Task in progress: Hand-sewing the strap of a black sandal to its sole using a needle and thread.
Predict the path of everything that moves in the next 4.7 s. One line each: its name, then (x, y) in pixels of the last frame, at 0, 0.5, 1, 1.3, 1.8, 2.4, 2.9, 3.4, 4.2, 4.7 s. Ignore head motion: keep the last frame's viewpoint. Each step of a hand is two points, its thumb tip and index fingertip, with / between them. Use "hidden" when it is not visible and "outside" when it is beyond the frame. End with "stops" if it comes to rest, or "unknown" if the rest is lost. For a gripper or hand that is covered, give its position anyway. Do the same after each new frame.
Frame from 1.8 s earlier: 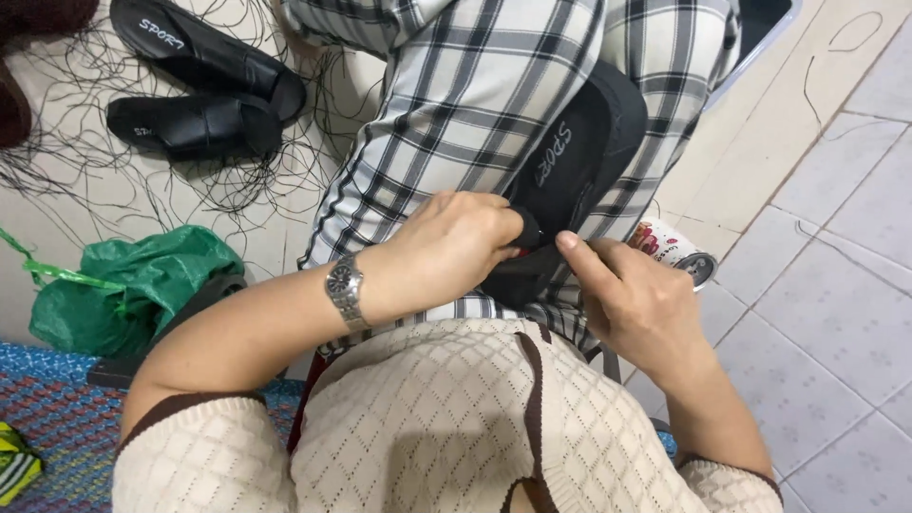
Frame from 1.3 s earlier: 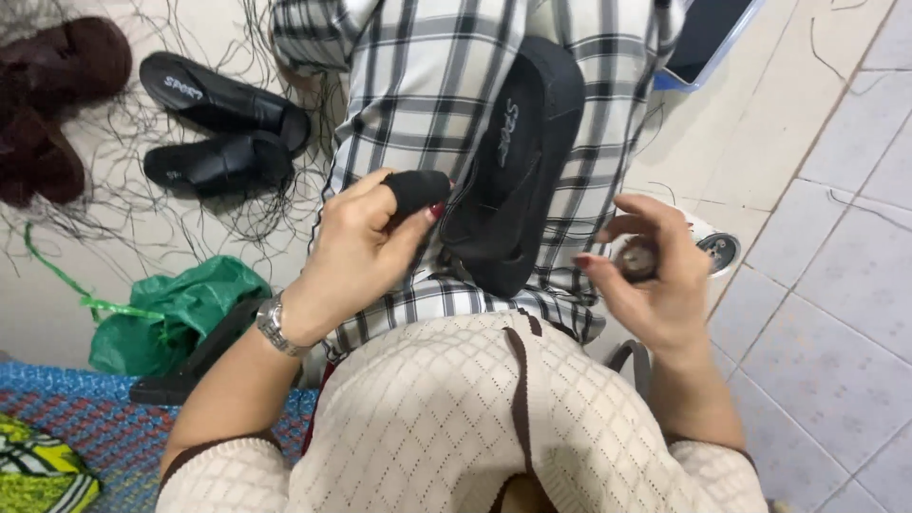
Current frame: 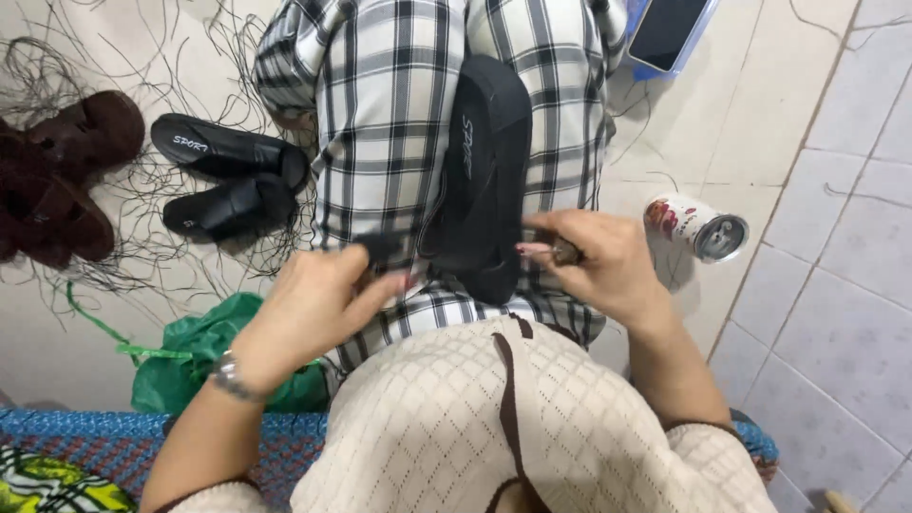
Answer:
black sandal: (480, 180) (480, 180) (480, 180) (482, 172) (484, 168) (506, 155) (504, 155) (511, 157) (479, 164) (501, 171)
wooden-handled sewing needle: (561, 249) (551, 245) (563, 214) (559, 212) (556, 224) (554, 210) (561, 214) (551, 214) (541, 217) (569, 231)
black sewing thread: (422, 256) (423, 263) (433, 219) (440, 215) (450, 208) (462, 201) (462, 201) (462, 201) (434, 235) (469, 233)
left hand: (405, 286)/(362, 296) (411, 279)/(366, 292) (410, 224)/(387, 160) (461, 253)/(419, 243) (481, 260)/(454, 267) (498, 252)/(497, 260) (478, 256)/(483, 264) (478, 259)/(485, 263) (420, 272)/(430, 257) (463, 242)/(456, 245)
right hand: (523, 244)/(527, 221) (515, 221)/(513, 229) (561, 220)/(524, 203) (557, 215)/(516, 202) (580, 226)/(512, 205) (568, 217)/(518, 207) (570, 224)/(526, 212) (547, 217)/(523, 209) (548, 223)/(539, 216) (597, 248)/(552, 217)

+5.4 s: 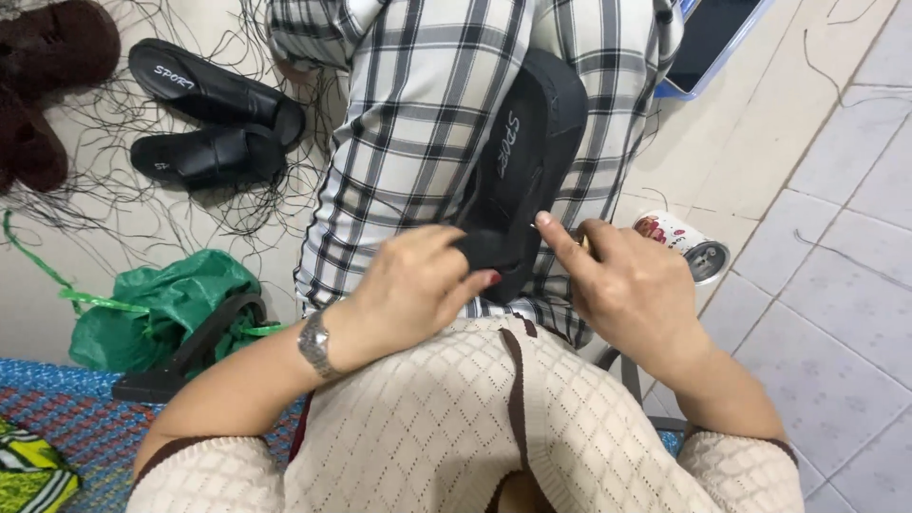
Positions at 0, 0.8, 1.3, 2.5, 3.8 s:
black sandal: (524, 171) (533, 170) (527, 174) (539, 170) (523, 196)
wooden-handled sewing needle: (577, 238) (576, 237) (551, 234) (578, 250) (896, 286)
black sewing thread: (488, 228) (491, 215) (448, 238) (497, 241) (702, 229)
left hand: (490, 279)/(467, 271) (488, 280)/(487, 289) (408, 238)/(406, 253) (476, 232)/(454, 256) (292, 191)/(275, 217)
right hand: (581, 258)/(541, 224) (562, 238)/(547, 235) (553, 244)/(547, 233) (591, 262)/(556, 225) (654, 267)/(666, 220)

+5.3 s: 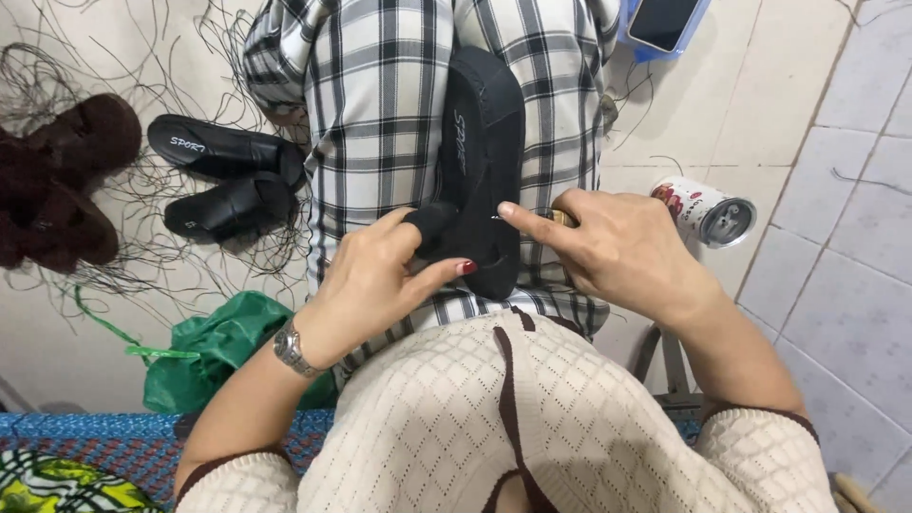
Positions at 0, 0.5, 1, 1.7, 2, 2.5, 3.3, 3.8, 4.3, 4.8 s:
wooden-handled sewing needle: (556, 217) (558, 219) (529, 213) (538, 218) (639, 240) (571, 282) (577, 229) (570, 225) (567, 213) (558, 203)
black sewing thread: hidden (458, 202) (433, 232) (470, 219) (417, 212) (432, 221) (428, 220) (428, 231) (411, 231) hidden
left hand: (462, 268)/(410, 263) (497, 245)/(477, 272) (396, 263)/(398, 264) (460, 234)/(440, 246) (395, 216)/(406, 192) (410, 224)/(420, 209) (399, 253)/(382, 234) (406, 251)/(354, 268) (217, 195)/(176, 214) (463, 253)/(398, 256)
right hand: (571, 212)/(504, 203) (581, 231)/(519, 211) (538, 227)/(484, 200) (563, 232)/(502, 206) (608, 246)/(606, 217) (560, 279)/(543, 269) (583, 220)/(554, 189) (526, 207)/(526, 211) (567, 208)/(535, 188) (567, 206)/(508, 191)

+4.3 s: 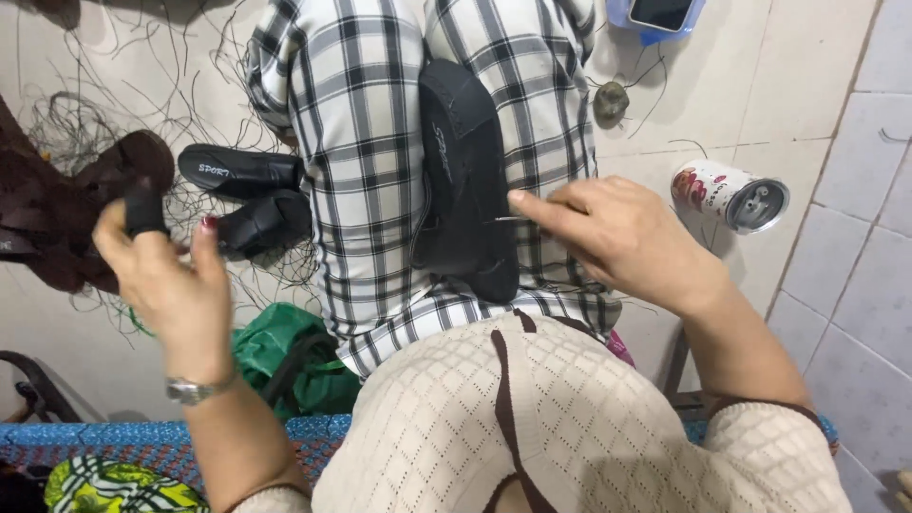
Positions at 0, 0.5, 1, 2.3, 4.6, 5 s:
black sandal: (466, 180) (467, 179) (469, 175) (477, 161) (470, 185) (470, 185)
wooden-handled sewing needle: (556, 218) (548, 208) (546, 220) (538, 203) hidden (555, 225)
black sewing thread: (413, 242) hidden hidden (442, 207) (416, 244) (429, 269)
left hand: (226, 223)/(191, 243) (458, 263)/(394, 271) (482, 263)/(444, 275) (470, 257)/(473, 269) (255, 244)/(226, 254) (421, 338)/(415, 344)
right hand: (560, 211)/(517, 196) (561, 209)/(496, 200) (568, 216)/(494, 200) (558, 208)/(501, 210) unknown

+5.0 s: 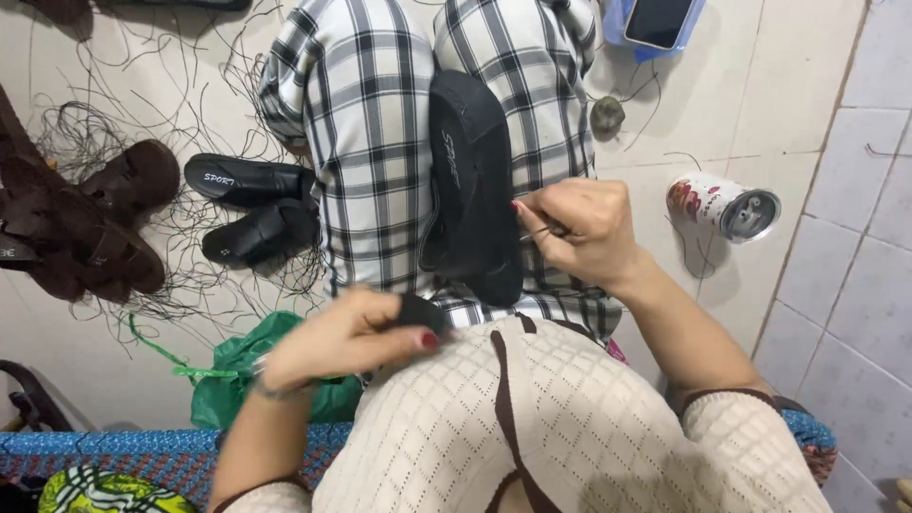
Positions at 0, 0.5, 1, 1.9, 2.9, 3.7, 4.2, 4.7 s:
wooden-handled sewing needle: (551, 228) (548, 245) (547, 213) (512, 227) (528, 225) (515, 224) (515, 225) (617, 247)
black sewing thread: (430, 271) (435, 277) (425, 215) hidden (406, 254) (451, 233) (443, 236) (412, 236)
left hand: (422, 336)/(416, 343) (431, 316)/(410, 341) (428, 263)/(393, 266) (462, 275)/(434, 269) (290, 224)/(267, 214) (428, 247)/(423, 251) (416, 267)/(425, 256) (392, 241)/(397, 216)
right hand: (521, 207)/(525, 218) (510, 220)/(510, 228) (554, 207)/(492, 203) (519, 228)/(470, 209) (551, 233)/(483, 209) (530, 241)/(474, 222) (529, 245)/(478, 224) (593, 251)/(577, 217)

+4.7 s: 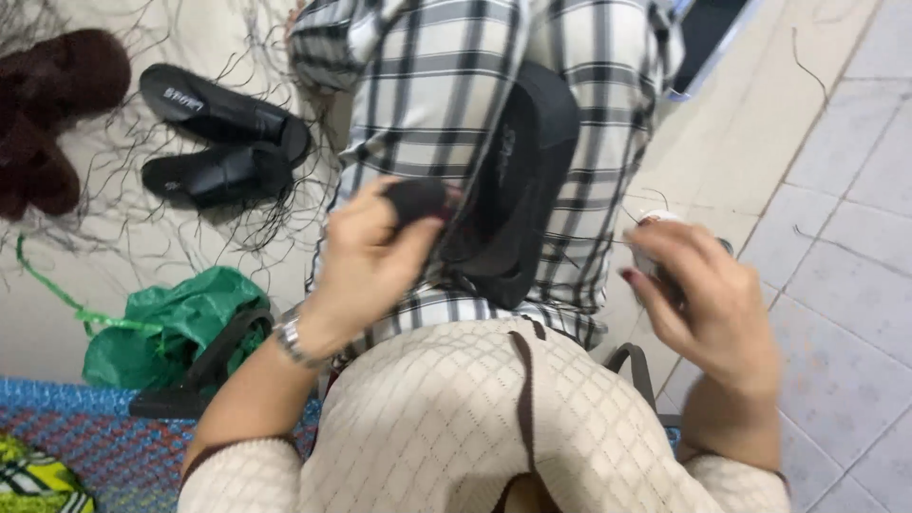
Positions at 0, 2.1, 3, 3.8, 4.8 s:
black sandal: (516, 185) (516, 185) (516, 185) (517, 184) (541, 169)
wooden-handled sewing needle: (663, 274) (624, 243) (603, 235) (597, 228) (583, 228)
black sewing thread: (459, 221) (464, 222) (440, 252) hidden (487, 203)
left hand: (443, 223)/(457, 198) (427, 253)/(414, 245) (349, 288)/(318, 314) (499, 267)/(435, 270) (532, 257)/(517, 269)
right hand: (634, 273)/(630, 237) (621, 241)/(622, 201) (574, 225)/(571, 218) (584, 230)/(547, 212) (578, 236)/(542, 219)

